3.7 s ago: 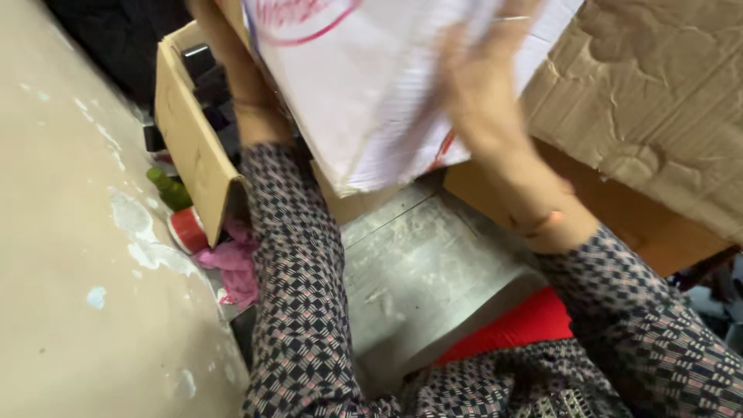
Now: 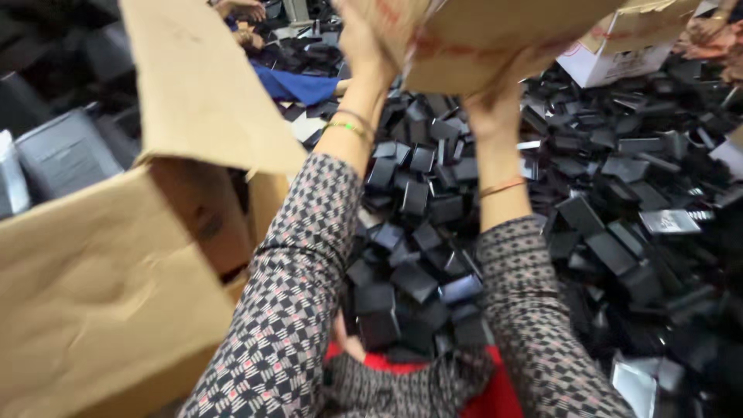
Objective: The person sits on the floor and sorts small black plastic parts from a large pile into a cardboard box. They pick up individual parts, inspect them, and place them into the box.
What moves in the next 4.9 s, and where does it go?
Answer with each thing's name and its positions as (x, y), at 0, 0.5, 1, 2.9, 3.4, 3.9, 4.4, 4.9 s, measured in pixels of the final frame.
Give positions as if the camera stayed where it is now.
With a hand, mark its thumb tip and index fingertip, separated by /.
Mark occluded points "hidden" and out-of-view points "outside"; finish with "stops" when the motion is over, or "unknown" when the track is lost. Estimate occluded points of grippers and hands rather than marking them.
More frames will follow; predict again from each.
small cardboard box with white label: (488, 35) (366, 91) (420, 148) (543, 175) (615, 207) (455, 93) (410, 110) (411, 149)
left hand: outside (308, 82)/(278, 95) (419, 119)/(405, 119) unknown
right hand: (535, 34)/(502, 0) (412, 103)/(413, 98) (468, 174)/(458, 173) (542, 258)/(521, 243) (655, 345)/(625, 276) unknown

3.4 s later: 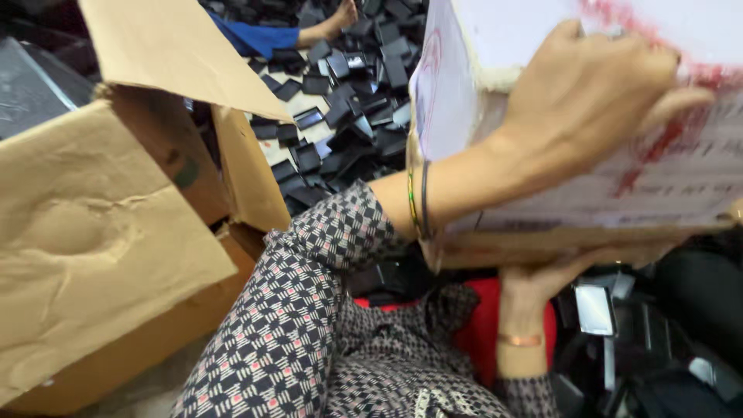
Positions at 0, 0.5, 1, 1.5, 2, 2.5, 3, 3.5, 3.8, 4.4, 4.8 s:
small cardboard box with white label: (580, 128) (419, 15) (371, 34) (378, 76) (368, 87) (359, 84) (362, 56) (354, 84) stops
black plastic case half: hidden hidden hidden hidden hidden hidden hidden (393, 229) (378, 280) (333, 289) (357, 310)
black plastic case lid: hidden hidden hidden hidden hidden hidden hidden hidden hidden (414, 181) (399, 252)
left hand: (698, 87)/(626, 71) (353, 29)/(309, 18) (355, 113)/(348, 90) (348, 148)/(338, 134) (323, 155)/(332, 145) (328, 151)/(338, 143) (326, 152)/(329, 140) (355, 225)/(345, 209) (352, 281)/(361, 279) (328, 274)/(329, 259) (363, 271)/(373, 267)

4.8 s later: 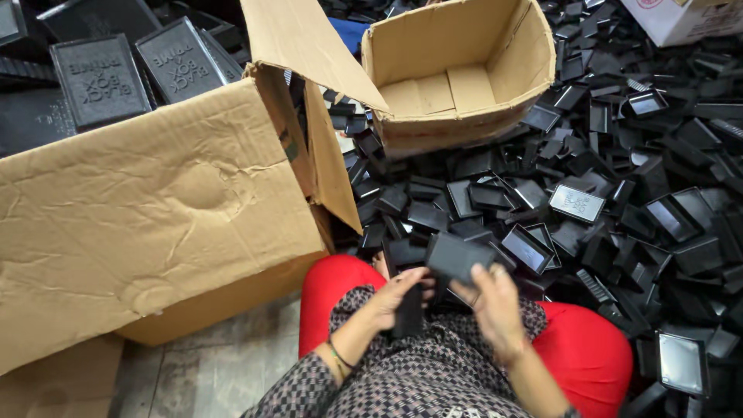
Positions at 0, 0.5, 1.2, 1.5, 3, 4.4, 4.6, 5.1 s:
black plastic case half: (407, 309) (408, 302) (401, 288) (418, 297) hidden hidden hidden hidden
black plastic case lid: (460, 259) (434, 280) (406, 285) (419, 293) hidden hidden hidden hidden
black plastic case half: hidden hidden hidden hidden (371, 294) (443, 102) hidden hidden
black plastic case lid: hidden hidden hidden hidden (425, 215) (445, 102) hidden hidden
black plastic case half: hidden hidden hidden hidden hidden (450, 254) (443, 252) (445, 279)
left hand: (419, 271)/(428, 270) (408, 252)/(429, 261) (375, 243)/(397, 256) (399, 259)/(394, 280) (336, 247)/(379, 254) (361, 286)/(368, 277) (370, 289)/(377, 282) (443, 281)/(431, 261)
right hand: (480, 266)/(475, 258) (433, 301)/(444, 266) (412, 317)/(423, 283) (424, 317)/(427, 304) (420, 238)/(425, 214) (444, 184)/(445, 179) (424, 261)/(434, 225) (448, 287)/(459, 264)

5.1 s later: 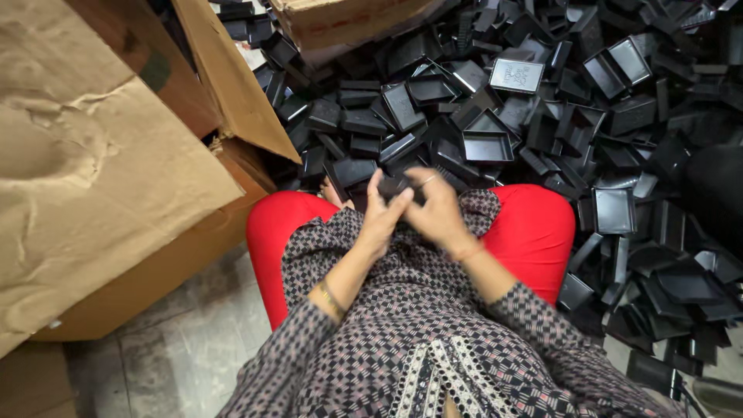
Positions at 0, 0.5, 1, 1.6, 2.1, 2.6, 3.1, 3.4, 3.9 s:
black plastic case half: (398, 189) (361, 235) (379, 262) (379, 225) (379, 214) (382, 48) hidden hidden hidden
black plastic case lid: hidden (388, 216) (384, 204) (378, 215) (380, 208) (384, 42) hidden hidden hidden
black plastic case half: hidden hidden hidden (418, 209) (418, 209) (418, 209) (414, 225) (346, 220) (361, 255)
black plastic case lid: hidden hidden hidden hidden hidden hidden hidden (408, 195) (409, 146)
left hand: (397, 192)/(381, 174) (346, 192)/(375, 193) (384, 211)/(387, 210) (374, 199)/(365, 179) (366, 201)/(368, 182) (318, 173)/(326, 177) (375, 220)/(367, 201) (331, 184)/(332, 176) (352, 210)/(359, 215)
right hand: (402, 196)/(409, 171) (404, 222)/(400, 220) (393, 241)/(407, 199) (385, 252)/(393, 215) (399, 220)/(390, 212) (403, 88)/(401, 93) (419, 207)/(422, 203) (408, 185)/(411, 177) (418, 164)/(414, 151)

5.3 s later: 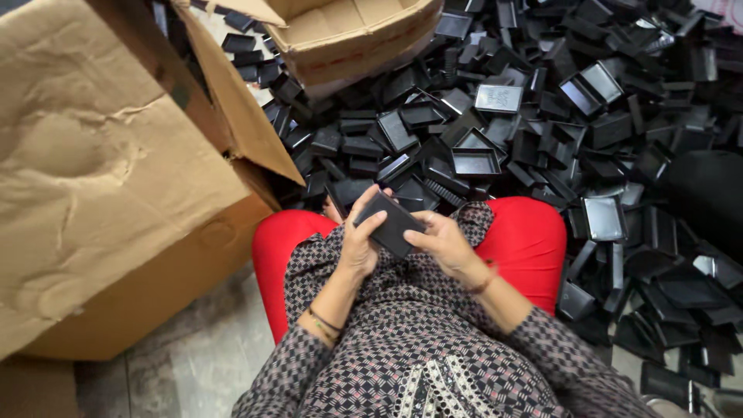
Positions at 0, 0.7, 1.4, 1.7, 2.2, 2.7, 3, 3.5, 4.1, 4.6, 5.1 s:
black plastic case half: hidden hidden (370, 231) (379, 236) (448, 222) (522, 210) (537, 208) (544, 215) (543, 208) (552, 224) (537, 202)
black ribbed plastic case lid: hidden hidden hidden (462, 180) (477, 185) (544, 203) (542, 208) (545, 213) (545, 206) (554, 222) (539, 201)
left hand: (382, 213)/(377, 187) (295, 184)/(322, 180) (362, 205)/(364, 201) (366, 209)/(377, 199) (468, 173)/(471, 175) (534, 157)/(552, 180) (528, 161)/(546, 187) (561, 193)/(541, 200) (554, 179)/(536, 192) (559, 198)/(541, 206) (544, 186)/(530, 196)
right hand: (409, 237)/(402, 221) (377, 158)/(384, 147) (395, 234)/(398, 219) (468, 195)/(471, 185) (492, 194)/(502, 177) (541, 218)/(554, 201) (540, 227)/(568, 205) (559, 231)/(556, 223) (553, 229)/(545, 222) (574, 230)/(561, 224) (564, 242)/(610, 232)

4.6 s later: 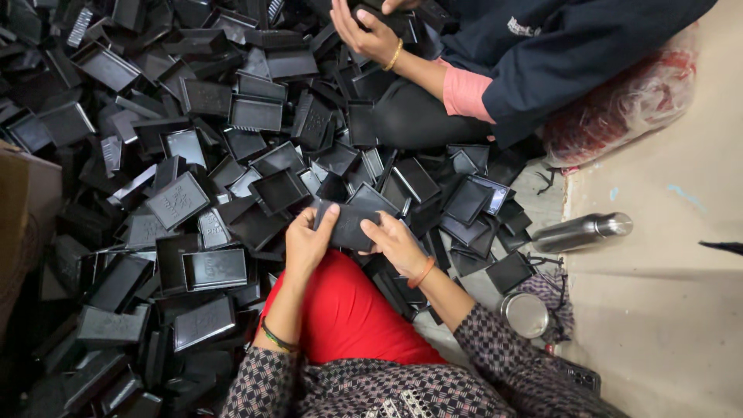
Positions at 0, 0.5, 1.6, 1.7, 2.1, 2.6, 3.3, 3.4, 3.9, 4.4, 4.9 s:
black plastic case half: (349, 229) (325, 215) (343, 224) (344, 224) (327, 218) (329, 233) (302, 218) (273, 206) hidden hidden hidden
black ribbed plastic case lid: (349, 226) (325, 213) (343, 221) (344, 222) (327, 216) (329, 231) (302, 216) (274, 204) hidden hidden hidden
black plastic case tray: (255, 114) (255, 114) (255, 114) (255, 114) (255, 114) (255, 114) (255, 114) (255, 114) (255, 114) (256, 112) (222, 172)
left hand: (333, 207)/(330, 219) (316, 201)/(317, 212) (336, 215)/(322, 218) (337, 217)/(324, 220) (315, 212)/(309, 215) (316, 211)/(310, 222) (291, 209)/(288, 216) (257, 205)/(252, 210) (66, 232)/(39, 248) (83, 184)/(52, 188) (254, 204)/(234, 188)
right hand: (367, 223)/(357, 219) (374, 222)/(394, 183) (411, 150)/(420, 157) (411, 151)/(420, 158) (365, 191)/(356, 191) (342, 223)/(340, 217) (372, 156)/(370, 169) (365, 143)/(377, 157) (370, 153)/(380, 159) (274, 136)/(278, 107) (273, 251)/(270, 217)

